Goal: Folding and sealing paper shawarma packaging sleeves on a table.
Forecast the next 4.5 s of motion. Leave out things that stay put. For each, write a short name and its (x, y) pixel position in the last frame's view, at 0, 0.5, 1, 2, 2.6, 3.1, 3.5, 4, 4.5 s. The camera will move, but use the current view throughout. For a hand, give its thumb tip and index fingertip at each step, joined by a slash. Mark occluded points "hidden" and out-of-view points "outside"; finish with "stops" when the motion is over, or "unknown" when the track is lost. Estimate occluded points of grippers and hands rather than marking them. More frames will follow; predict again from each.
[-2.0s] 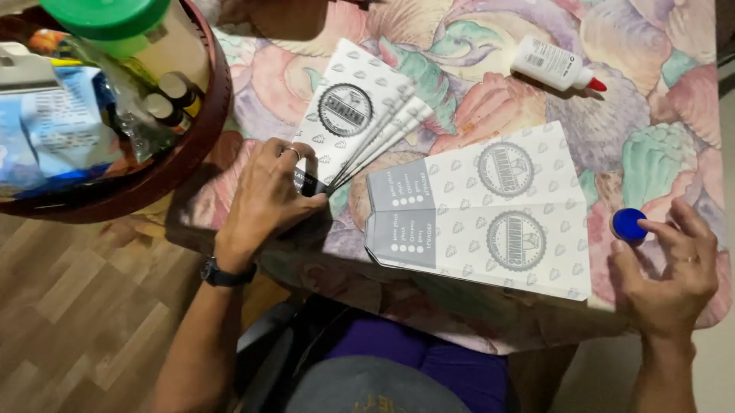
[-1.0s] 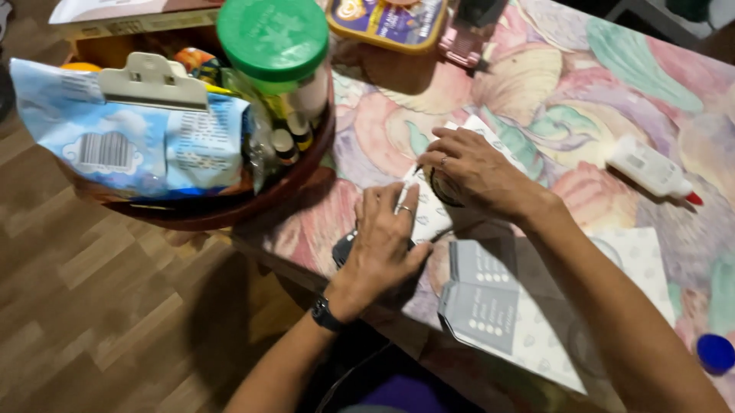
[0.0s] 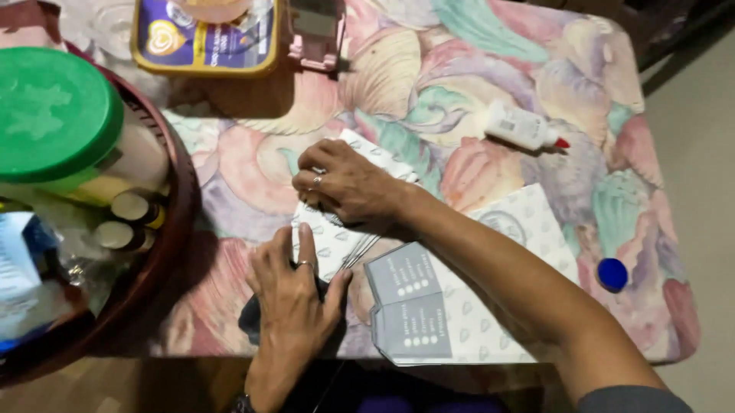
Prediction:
flat unfolded shawarma sleeve: (471, 293) (471, 293) (471, 293) (471, 293) (471, 293) (486, 274) stops
left hand: (347, 269)/(304, 225) (346, 266)/(300, 224) (347, 267)/(280, 214) (340, 267)/(308, 221) (429, 389)/(386, 309) (436, 362)/(410, 322) (435, 352)/(405, 324) (444, 357)/(406, 349) (447, 359)/(400, 362)
right hand: (302, 195)/(300, 188) (390, 247)/(299, 196) (377, 232)/(290, 187) (461, 175)/(461, 116) (564, 376)/(595, 292) (561, 358)/(582, 316) (535, 360)/(537, 345) (530, 356)/(534, 343) (531, 348)/(530, 338)

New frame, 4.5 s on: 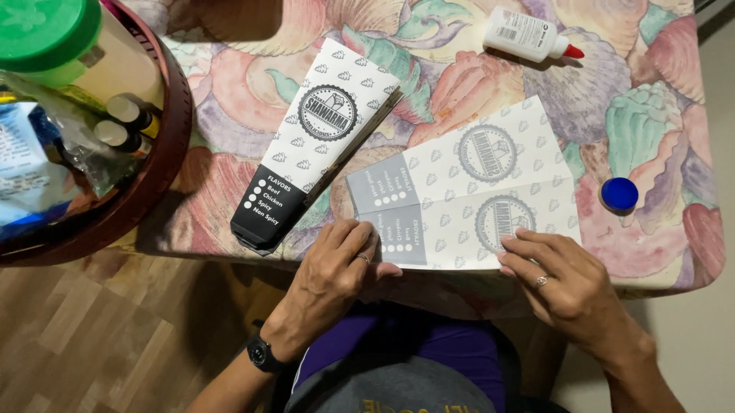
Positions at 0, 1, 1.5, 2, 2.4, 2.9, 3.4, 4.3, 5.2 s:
left hand: (404, 265)/(360, 266) (414, 255)/(405, 252) (415, 250)/(402, 251) (393, 260)/(395, 254) (383, 265)/(371, 256) (379, 258)/(368, 250) (380, 251)/(367, 252) (404, 262)/(402, 249) (400, 270)/(453, 249)
right hand: (505, 267)/(502, 256) (507, 255)/(510, 257) (490, 271)/(494, 254) (462, 271)/(448, 258) (476, 275)/(450, 261) (453, 267)/(454, 257) (448, 257)/(459, 253) (450, 254)/(465, 257) (490, 255)/(493, 249)

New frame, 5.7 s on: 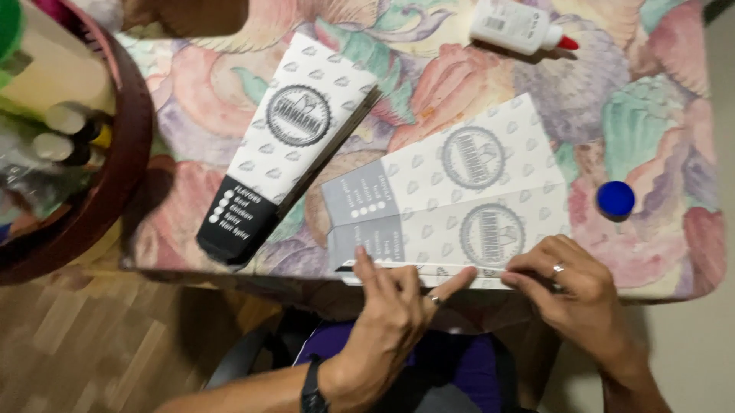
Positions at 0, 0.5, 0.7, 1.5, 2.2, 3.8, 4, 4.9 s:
left hand: (365, 276)/(481, 273) (433, 284)/(489, 271) (444, 283)/(494, 272) (451, 276)/(476, 267) (488, 266)/(437, 251) (455, 338)/(487, 257) (455, 349)/(486, 261) (450, 277)/(489, 250)
right hand: (503, 272)/(510, 270) (518, 264)/(523, 254) (528, 265)/(535, 257) (515, 261)/(527, 261) (521, 267)/(531, 264) (629, 200)/(643, 192) (597, 204)/(616, 190) unknown

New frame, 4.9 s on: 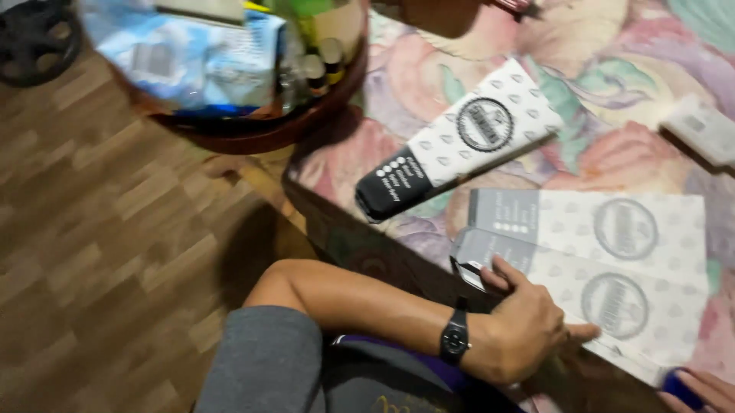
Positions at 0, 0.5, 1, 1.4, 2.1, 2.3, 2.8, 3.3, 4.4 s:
left hand: (550, 333)/(597, 328) (517, 342)/(544, 320) (566, 358)/(595, 330) (551, 315)/(555, 309) (571, 339)/(552, 313) (558, 334)/(574, 320) (578, 378)/(585, 329) (578, 371)/(572, 345) (579, 372)/(591, 338)

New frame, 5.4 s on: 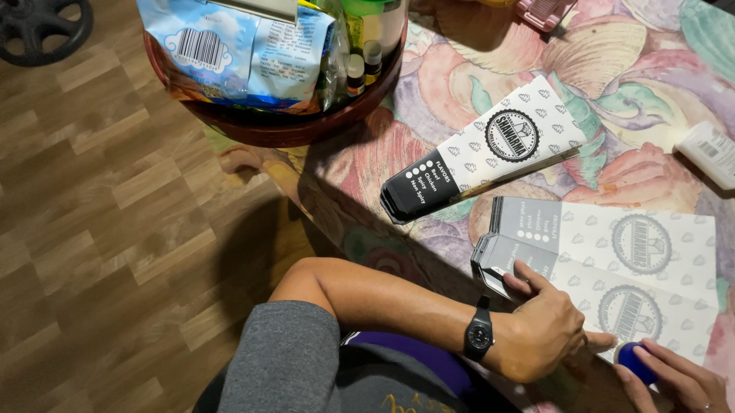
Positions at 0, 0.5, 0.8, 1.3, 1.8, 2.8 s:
left hand: (546, 324)/(541, 306) (558, 330)/(555, 312) (533, 343)/(527, 305) (561, 344)/(580, 327) (564, 330)/(624, 340) (575, 344)/(607, 338)

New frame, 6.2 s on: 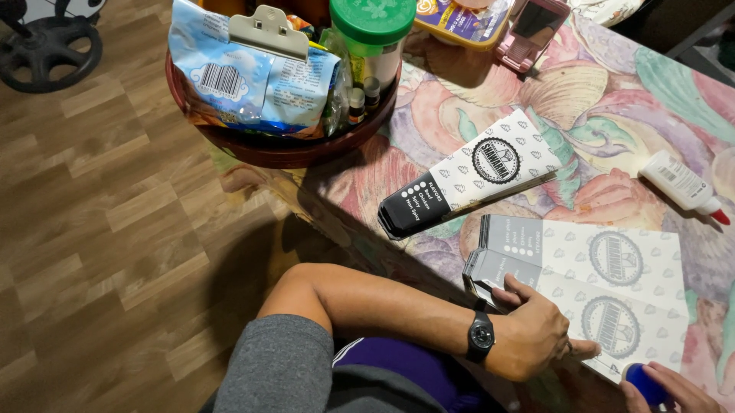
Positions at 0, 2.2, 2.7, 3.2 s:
left hand: (537, 343)/(568, 344) (541, 336)/(576, 342) (540, 343)/(578, 340) (538, 344)/(584, 338)

